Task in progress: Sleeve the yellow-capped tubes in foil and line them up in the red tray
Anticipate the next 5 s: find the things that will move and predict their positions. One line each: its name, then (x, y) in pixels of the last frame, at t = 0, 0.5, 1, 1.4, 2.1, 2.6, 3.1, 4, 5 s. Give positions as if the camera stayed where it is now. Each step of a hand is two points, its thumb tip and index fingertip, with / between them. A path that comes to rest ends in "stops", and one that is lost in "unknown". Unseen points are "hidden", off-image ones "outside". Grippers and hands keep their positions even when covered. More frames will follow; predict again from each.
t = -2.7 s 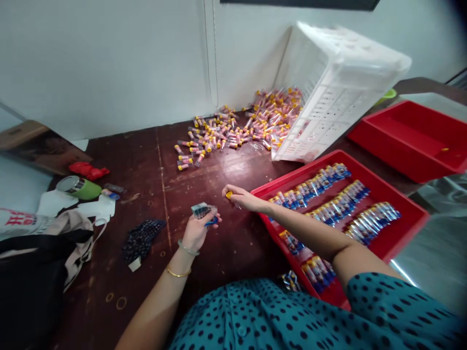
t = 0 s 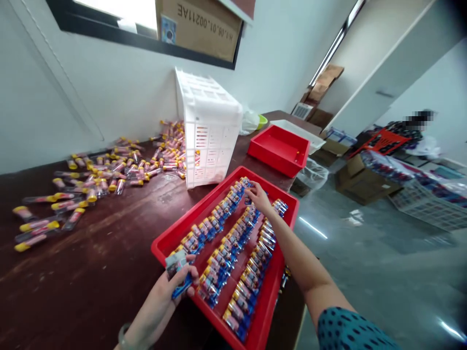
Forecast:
stack of blue foil sleeves: (179, 271) (138, 313) (119, 316) (86, 316) (34, 210) (103, 201) (66, 247) outside outside
yellow-capped tube: (249, 189) (256, 200) (255, 202) hidden hidden hidden hidden hidden hidden
blue foil sleeve: (249, 186) (258, 204) (258, 207) hidden hidden hidden hidden hidden hidden
bunch of yellow-capped tubes: (91, 180) (91, 180) (91, 180) (91, 180) (94, 202) (142, 201) (133, 218) (145, 212) (145, 212)
yellow-capped tube: hidden hidden hidden hidden hidden hidden hidden (122, 335) (161, 309)
blue foil sleeve: hidden hidden hidden hidden hidden hidden hidden outside (148, 341)
left hand: (189, 265)/(192, 258) (154, 300)/(160, 294) (128, 305)/(141, 298) (102, 304)/(116, 295) (47, 202)/(45, 197) (111, 198)/(112, 193) (78, 238)/(88, 238) outside/(107, 346) outside/(138, 338)
right hand: (245, 192)/(245, 184) (252, 192)/(249, 189) (247, 192)/(245, 190) (100, 204)/(95, 199) (91, 181)/(97, 175) (146, 171)/(152, 166) (129, 214)/(134, 214) outside (144, 326)/(152, 324)

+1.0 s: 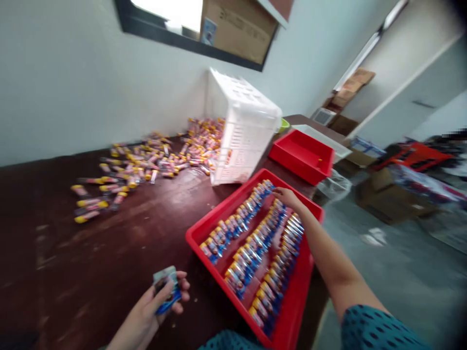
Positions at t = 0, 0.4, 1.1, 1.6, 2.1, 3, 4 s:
stack of blue foil sleeves: (167, 288) (140, 283) (91, 187) (143, 186) (119, 222) (136, 327) (164, 327)
bunch of yellow-capped tubes: (135, 170) (135, 170) (134, 187) (171, 190) (168, 205) (177, 201) (177, 201)
yellow-capped tube: hidden hidden hidden hidden hidden (174, 304) (201, 289)
blue foil sleeve: hidden hidden hidden hidden hidden (158, 339) (191, 314)
left hand: (175, 280)/(182, 276) (154, 275)/(160, 271) (101, 182)/(98, 178) (150, 185)/(150, 180) (128, 216)/(135, 218) (163, 325)/(159, 312) (180, 327)/(182, 310)
right hand: (272, 193)/(269, 191) (141, 189)/(137, 184) (134, 167)/(138, 163) (176, 163)/(181, 159) (166, 201)/(169, 201) (148, 331)/(159, 319) (188, 301)/(193, 300)

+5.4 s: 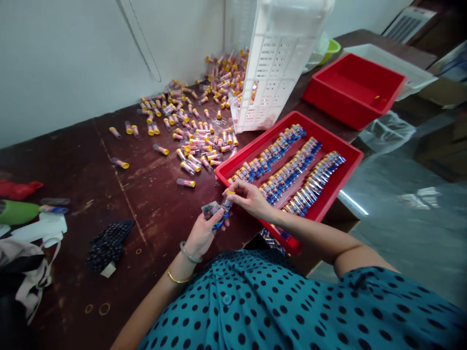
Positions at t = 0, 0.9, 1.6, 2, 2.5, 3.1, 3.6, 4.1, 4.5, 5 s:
stack of blue foil sleeves: (213, 213) (222, 203) (208, 208) (186, 211) (168, 216) (175, 210) (181, 212) (189, 210) (202, 205) (216, 197)
yellow-capped tube: (228, 200) (243, 186) (313, 143) hidden hidden hidden hidden hidden hidden hidden
blue foil sleeve: (224, 212) (240, 195) (312, 149) hidden hidden hidden hidden hidden hidden hidden
yellow-capped tube: (186, 183) (186, 183) (186, 183) (186, 183) (184, 195) (193, 191) (200, 182) (204, 190) (216, 200) (245, 168)
blue foil sleeve: hidden hidden hidden hidden (180, 217) (190, 207) (196, 206) (203, 205) (214, 210) (241, 177)
left hand: (226, 211)/(226, 212) (237, 199)/(235, 195) (220, 205)/(218, 203) (196, 205)/(198, 205) (186, 213)/(183, 212) (188, 207)/(190, 204) (197, 215)/(195, 213) (204, 213)/(203, 212) (214, 203)/(216, 203) (226, 190)/(228, 191)
right hand: (227, 199)/(231, 196) (248, 183)/(248, 170) (311, 137)/(312, 135) (196, 171)/(198, 171) (180, 202)/(184, 201) (184, 199)/(192, 200) (203, 175)/(202, 173) (205, 188)/(204, 182) (216, 203)/(214, 196) (251, 165)/(249, 151)

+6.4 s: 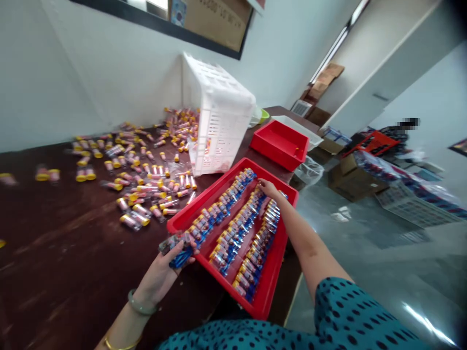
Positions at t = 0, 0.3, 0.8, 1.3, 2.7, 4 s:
stack of blue foil sleeves: (175, 250) (125, 285) (99, 292) (103, 291) (173, 251) (143, 270)
yellow-capped tube: hidden hidden (135, 235) (143, 233) (189, 237) hidden
blue foil sleeve: hidden hidden (117, 281) (135, 274) (187, 252) hidden
left hand: (186, 243)/(188, 239) (142, 270)/(147, 272) (120, 276)/(125, 276) (136, 281)/(129, 282) (186, 245)/(187, 238) (158, 258)/(161, 258)
right hand: (258, 180)/(258, 177) (187, 196)/(187, 196) (135, 236)/(133, 242) (151, 225)/(145, 220) (189, 268)/(191, 218) (194, 187)/(194, 187)

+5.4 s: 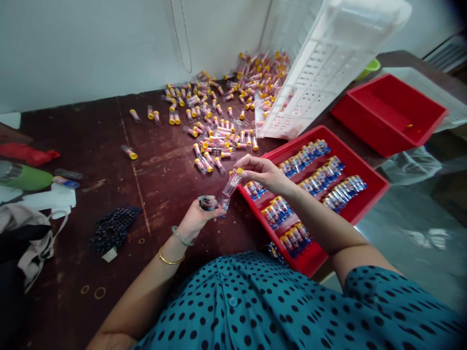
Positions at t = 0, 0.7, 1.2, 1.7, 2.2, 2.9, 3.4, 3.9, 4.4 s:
stack of blue foil sleeves: (207, 203) (226, 201) (231, 195) (215, 200) (196, 197) (201, 201) (207, 200) (232, 197) (252, 193)
yellow-capped tube: (233, 181) (242, 201) (280, 166) (340, 155) hidden hidden hidden hidden hidden
blue foil sleeve: (224, 203) (239, 211) (275, 175) (338, 161) hidden hidden hidden hidden hidden
yellow-capped tube: hidden hidden hidden hidden (235, 151) (213, 179) (231, 184) (245, 197) (266, 189)
blue foil sleeve: hidden hidden hidden hidden (206, 194) (216, 202) (223, 201) (242, 208) (263, 198)
left hand: (226, 211)/(219, 210) (241, 205)/(239, 200) (245, 193)/(244, 190) (225, 198)/(222, 195) (207, 194)/(208, 195) (215, 202)/(214, 201) (227, 206)/(219, 204) (246, 200)/(245, 194) (261, 191)/(259, 189)
right hand: (240, 173)/(236, 170) (243, 205)/(242, 198) (288, 160)/(284, 155) (341, 141)/(344, 138) (237, 158)/(236, 155) (219, 181)/(216, 181) (237, 178)/(233, 173) (246, 201)/(244, 195) (269, 187)/(266, 185)

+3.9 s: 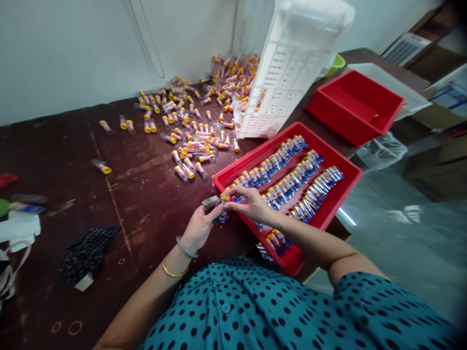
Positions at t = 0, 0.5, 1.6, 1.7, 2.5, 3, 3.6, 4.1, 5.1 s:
stack of blue foil sleeves: (211, 204) (231, 198) (177, 210) (171, 212) (170, 216) (173, 214) (204, 207) (213, 204) (198, 217)
yellow-capped tube: (224, 203) (245, 192) hidden hidden hidden hidden hidden hidden hidden
blue foil sleeve: (222, 215) (243, 201) hidden hidden hidden hidden hidden hidden hidden
yellow-capped tube: hidden hidden hidden hidden (188, 197) (193, 186) (218, 206) (225, 203) (315, 158)
blue foil sleeve: hidden hidden (188, 207) (182, 209) (187, 213) (192, 208) (214, 220) (223, 214) (315, 164)
left hand: (225, 207)/(224, 200) (239, 195)/(239, 193) (190, 206)/(190, 206) (182, 207)/(184, 208) (186, 212)/(185, 212) (195, 217)/(188, 215) (216, 209)/(218, 203) (226, 204)/(227, 200) (212, 216)/(209, 213)
right hand: (225, 207)/(224, 201) (247, 190)/(245, 188) unknown

